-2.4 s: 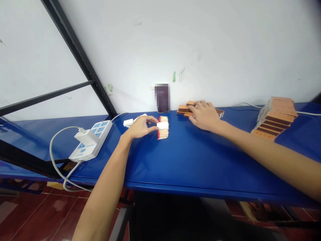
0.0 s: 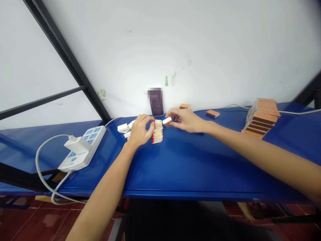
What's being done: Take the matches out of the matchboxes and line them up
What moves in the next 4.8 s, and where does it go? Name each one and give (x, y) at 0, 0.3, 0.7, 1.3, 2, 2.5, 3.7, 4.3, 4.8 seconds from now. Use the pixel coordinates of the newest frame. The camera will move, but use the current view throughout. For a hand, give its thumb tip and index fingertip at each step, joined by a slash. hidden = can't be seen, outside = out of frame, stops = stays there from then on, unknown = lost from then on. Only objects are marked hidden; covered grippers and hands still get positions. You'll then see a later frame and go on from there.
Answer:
orange matchbox sleeve: (171, 122) (169, 122) (168, 123) (168, 124) (165, 133) (160, 137) (175, 117) (185, 101) (185, 105)
white matchbox tray: (167, 120) (161, 124) (159, 125) (159, 124) (156, 134) (154, 137) (156, 139) stops
left hand: (153, 123)/(155, 122) (163, 128)/(163, 123) (160, 127)/(161, 124) (155, 122)/(158, 117) (159, 135)/(159, 131) (155, 143)/(154, 136) (152, 145)/(150, 137) stops
right hand: (170, 124)/(167, 120) (167, 126)/(164, 120) (166, 126)/(163, 122) (164, 130)/(162, 121) (164, 138)/(167, 131) (161, 143)/(164, 139) (178, 121)/(177, 116) (189, 107)/(184, 104) (189, 104)/(186, 102)

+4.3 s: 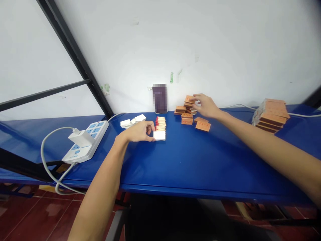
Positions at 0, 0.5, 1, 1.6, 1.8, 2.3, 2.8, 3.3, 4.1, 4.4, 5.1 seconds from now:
orange matchbox sleeve: (187, 119) (187, 119) (190, 119) (189, 114) (186, 117) (173, 120) (168, 136) (166, 140) (172, 139) (184, 117) (188, 114)
white matchbox tray: (160, 135) (159, 134) (160, 130) (137, 113) (133, 119) hidden hidden hidden hidden hidden hidden
white matchbox tray: hidden hidden hidden hidden (176, 121) (165, 123) (160, 135) (158, 139) (159, 139) stops
left hand: (155, 141)/(153, 133) (156, 141)/(153, 133) (155, 136)/(154, 129) (136, 117)/(132, 114) (133, 117)/(130, 117) (149, 117)/(150, 118) (158, 143)/(163, 131) (157, 144)/(159, 136) (153, 145)/(154, 138) (153, 145)/(154, 138) (154, 145)/(156, 136)
right hand: (193, 105)/(189, 102) (194, 101)/(191, 99) (189, 122)/(190, 119) (187, 118)/(183, 118) (187, 119)/(179, 121) (177, 121)/(168, 121) (169, 135)/(166, 133) (167, 139)/(163, 136) (176, 144)/(173, 137) (187, 122)/(185, 116) (174, 142)/(174, 144)

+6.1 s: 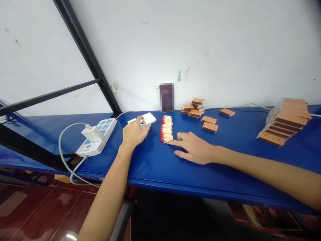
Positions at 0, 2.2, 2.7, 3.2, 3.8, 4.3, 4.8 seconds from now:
orange matchbox sleeve: (210, 127) (203, 129) (206, 130) (202, 130) (172, 130) (171, 140) (191, 130)
white matchbox tray: hidden (195, 129) (198, 128) hidden hidden (163, 141) (165, 140)
right hand: (175, 151)/(166, 145) (202, 132)/(200, 126) (202, 133)/(195, 123) (200, 129)/(202, 125) (171, 134)/(179, 131) (175, 147)/(169, 138) (194, 135)/(188, 127)

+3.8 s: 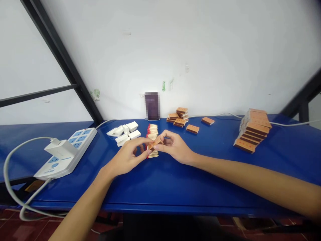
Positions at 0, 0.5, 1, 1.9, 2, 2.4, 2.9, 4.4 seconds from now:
orange matchbox sleeve: (155, 143) (156, 153) (176, 141) (181, 120) stops
orange matchbox sleeve: (193, 129) (193, 129) (193, 129) (192, 129) (191, 131) (182, 144) (182, 144) (161, 134)
white matchbox tray: hidden (148, 153) (150, 153) (147, 146) (144, 142) (130, 142) hidden hidden
left hand: (152, 151)/(155, 143) (148, 159)/(150, 148) (145, 159)/(149, 149) (142, 152)/(145, 145) (139, 148)/(141, 141) (134, 144)/(132, 138) (149, 160)/(150, 144) (150, 127)/(153, 130)
right hand: (154, 148)/(163, 143) (160, 160)/(154, 150) (179, 146)/(173, 137) (192, 133)/(191, 129) (192, 136)/(190, 131) (185, 149)/(179, 139) (185, 147)/(184, 140) (165, 139)/(162, 131)

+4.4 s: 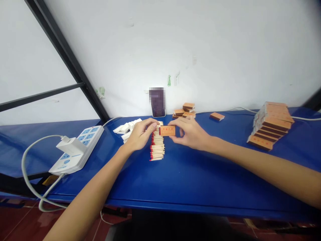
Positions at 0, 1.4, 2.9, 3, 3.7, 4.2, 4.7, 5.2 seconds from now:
orange matchbox sleeve: (168, 131) (159, 139) (186, 112) stops
orange matchbox sleeve: (217, 116) (217, 116) (217, 116) (217, 116) (217, 116) (218, 117) (184, 115) (167, 135)
white matchbox tray: (160, 131) (152, 139) (157, 141) (156, 141) (155, 131) (131, 127) hidden hidden
white matchbox tray: hidden hidden hidden hidden hidden hidden (174, 116) (158, 137)
left hand: (156, 123)/(159, 127) (153, 142)/(154, 137) (153, 142)/(153, 138) (153, 142)/(153, 138) (149, 133)/(148, 131) (132, 129)/(131, 124) (132, 127)/(126, 136) (152, 138)/(148, 143)
right hand: (172, 136)/(169, 128) (161, 146)/(162, 141) (188, 116)/(188, 112) (190, 116)/(190, 112) (196, 109)/(200, 108) (215, 117)/(213, 116) (184, 120)/(172, 112) (171, 139)/(159, 134)

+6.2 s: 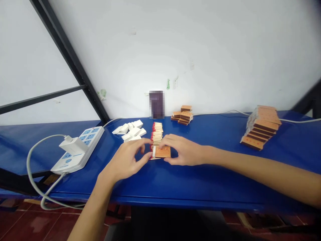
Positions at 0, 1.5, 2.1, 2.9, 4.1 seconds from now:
orange matchbox sleeve: (163, 152) (165, 158) (169, 158) (200, 119) (199, 119)
left hand: (152, 153)/(154, 145) (148, 164)/(152, 152) (149, 164)/(152, 153) (147, 164)/(152, 151) (150, 162)/(153, 150)
right hand: (166, 159)/(159, 152) (170, 164)/(161, 159) (172, 164)/(163, 157) (197, 120)/(200, 118) (167, 179)/(156, 167)

